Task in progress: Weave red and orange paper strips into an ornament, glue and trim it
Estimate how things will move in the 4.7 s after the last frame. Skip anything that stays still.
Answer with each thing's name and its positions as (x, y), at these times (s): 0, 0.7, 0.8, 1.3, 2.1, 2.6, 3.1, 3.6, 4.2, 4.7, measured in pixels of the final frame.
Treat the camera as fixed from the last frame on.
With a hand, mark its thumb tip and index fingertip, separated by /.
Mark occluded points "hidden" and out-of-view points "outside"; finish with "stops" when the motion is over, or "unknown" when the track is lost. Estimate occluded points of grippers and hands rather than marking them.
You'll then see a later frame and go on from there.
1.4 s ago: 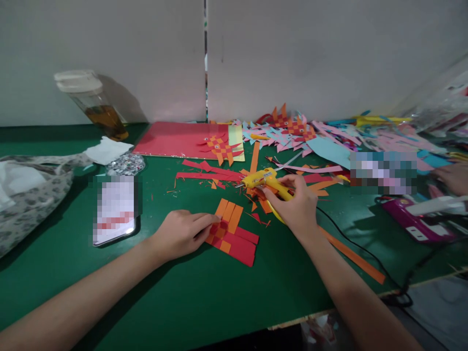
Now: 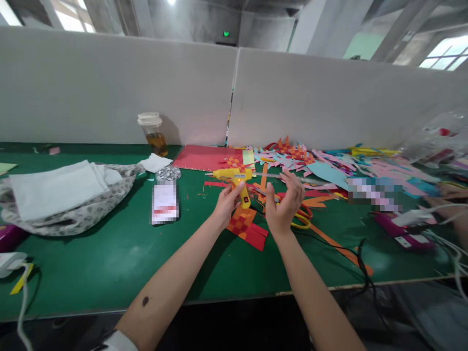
yellow hot glue gun: (237, 177) (244, 181) (244, 181) (246, 182) (256, 181) (279, 167) (287, 158) (283, 168) stops
red and orange woven paper piece: (245, 226) (245, 226) (245, 226) (245, 226) (245, 226) (249, 227) (240, 217) (236, 213) (238, 215) (234, 164)
long translucent glue stick: (271, 175) (302, 199) (302, 198) (301, 200) (277, 187) hidden hidden hidden hidden hidden
left hand: (244, 182)/(245, 184) (253, 193)/(255, 189) (253, 193)/(255, 189) (258, 195)/(260, 196) (257, 180)/(265, 189) (259, 218)/(256, 207) (246, 230)/(236, 218) (235, 210)/(231, 199) (241, 211)/(243, 203) (229, 168)/(225, 165)
right hand: (272, 187)/(278, 175) (275, 186)/(274, 185) (276, 186)/(274, 185) (280, 185)/(277, 187) (249, 202)/(262, 180) (278, 184)/(288, 164) (288, 172)/(299, 153) (284, 181)/(294, 165) stops

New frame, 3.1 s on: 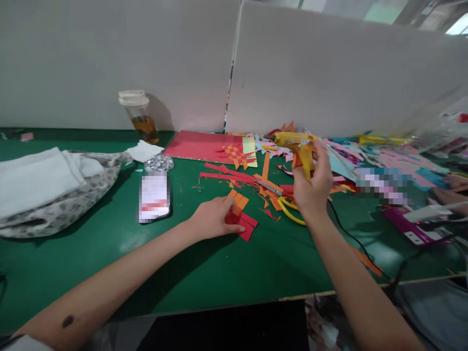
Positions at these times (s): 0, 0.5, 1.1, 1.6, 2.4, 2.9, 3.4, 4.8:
yellow hot glue gun: (298, 145) (290, 157) (289, 159) (292, 161) (293, 160) (281, 170) (281, 171) (257, 186)
red and orange woven paper piece: (240, 216) (235, 210) (238, 212) (234, 153) (235, 199) (236, 198) stops
left hand: (246, 229)/(235, 214) (234, 206)/(230, 192) (241, 206)/(243, 197) (228, 158)/(222, 154) (243, 209)/(235, 194) (241, 207)/(235, 195) (237, 197)/(236, 192) (235, 188)/(228, 201)
right hand: (298, 163)/(314, 140) (290, 173)/(304, 154) (290, 176)/(303, 156) (291, 177)/(306, 157) (291, 177)/(308, 158) (285, 183)/(298, 163) (285, 183)/(299, 164) (276, 193)/(263, 181)

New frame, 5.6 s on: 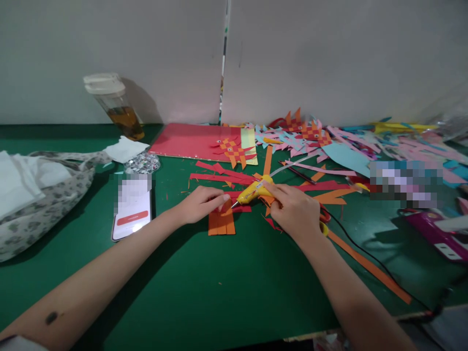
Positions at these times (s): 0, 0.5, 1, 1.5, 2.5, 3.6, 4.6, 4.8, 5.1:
yellow hot glue gun: (256, 190) (255, 190) (265, 185) (259, 190) (257, 190) (267, 181) (297, 166) stops
left hand: (228, 195)/(220, 211) (230, 197)/(220, 211) (227, 195)/(221, 211) (227, 195)/(221, 211) (226, 196)/(220, 211) (222, 187)/(227, 196) (229, 207)/(223, 202) stops
right hand: (280, 198)/(264, 182) (280, 198)/(265, 181) (271, 194)/(275, 174) (270, 198)/(269, 180) (264, 201)/(265, 180) (274, 191)/(278, 173) (295, 178)/(311, 162) stops

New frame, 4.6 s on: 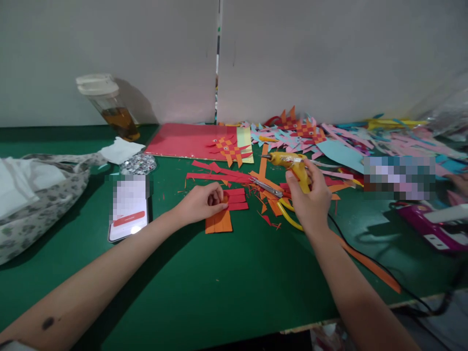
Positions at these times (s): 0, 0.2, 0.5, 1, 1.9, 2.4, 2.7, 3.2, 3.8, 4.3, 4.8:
yellow hot glue gun: (292, 164) (292, 164) (293, 163) (293, 164) (296, 160) (287, 166) (259, 179) (256, 181) stops
left hand: (226, 205)/(220, 201) (226, 205)/(219, 201) (227, 205)/(219, 203) (229, 204)/(219, 200) (232, 196)/(223, 190) (223, 187)/(225, 180) (222, 187)/(222, 188) (227, 198)/(224, 188) (219, 194)/(217, 195) stops
right hand: (290, 175)/(305, 159) (290, 175)/(305, 159) (291, 175)/(306, 159) (290, 175)/(306, 159) (287, 176)/(312, 157) (281, 179)/(299, 159) (263, 190)/(269, 170) (262, 191)/(265, 172) stops

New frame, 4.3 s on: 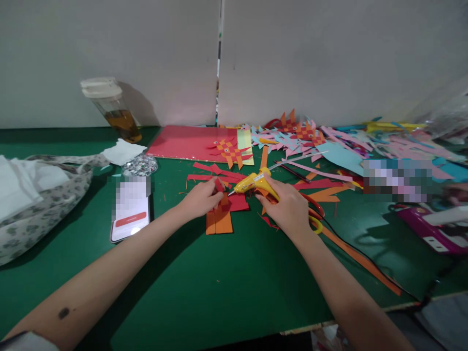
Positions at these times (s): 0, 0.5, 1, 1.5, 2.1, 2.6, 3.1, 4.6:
yellow hot glue gun: (255, 182) (253, 182) (254, 183) (251, 182) (254, 182) (258, 179) (281, 169) (283, 181)
long translucent glue stick: (290, 161) (288, 158) (288, 160) (286, 158) (288, 159) (292, 162) (317, 160) hidden
left hand: (220, 194)/(219, 196) (220, 194)/(219, 196) (220, 194)/(219, 195) (220, 194)/(219, 195) (220, 193)/(219, 194) (221, 195)/(223, 191) (219, 197)/(221, 191) (226, 193)/(224, 188)
right hand: (261, 194)/(264, 173) (260, 194)/(263, 172) (260, 195)/(263, 171) (259, 195)/(263, 171) (259, 194)/(263, 172) (260, 193)/(267, 171) (279, 184)/(295, 163) (258, 192)/(254, 194)

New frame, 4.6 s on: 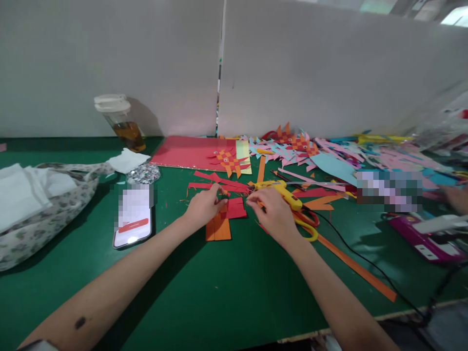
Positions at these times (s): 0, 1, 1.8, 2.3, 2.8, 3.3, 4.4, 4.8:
yellow hot glue gun: (279, 190) (279, 190) (272, 187) (277, 189) (279, 186) (280, 176) (297, 175) (284, 174)
left hand: (225, 200)/(223, 195) (229, 211)/(226, 195) (229, 210)/(224, 200) (228, 211)/(224, 199) (215, 243)/(216, 217) (216, 237)/(216, 219) (220, 217)/(215, 218) (238, 196)/(230, 178)
right hand: (254, 200)/(251, 202) (258, 206)/(260, 211) (258, 198)/(259, 199) (275, 193)/(284, 184) (279, 191)/(289, 183) (278, 188)/(292, 179) (291, 185)/(307, 178) (281, 186)/(297, 179)

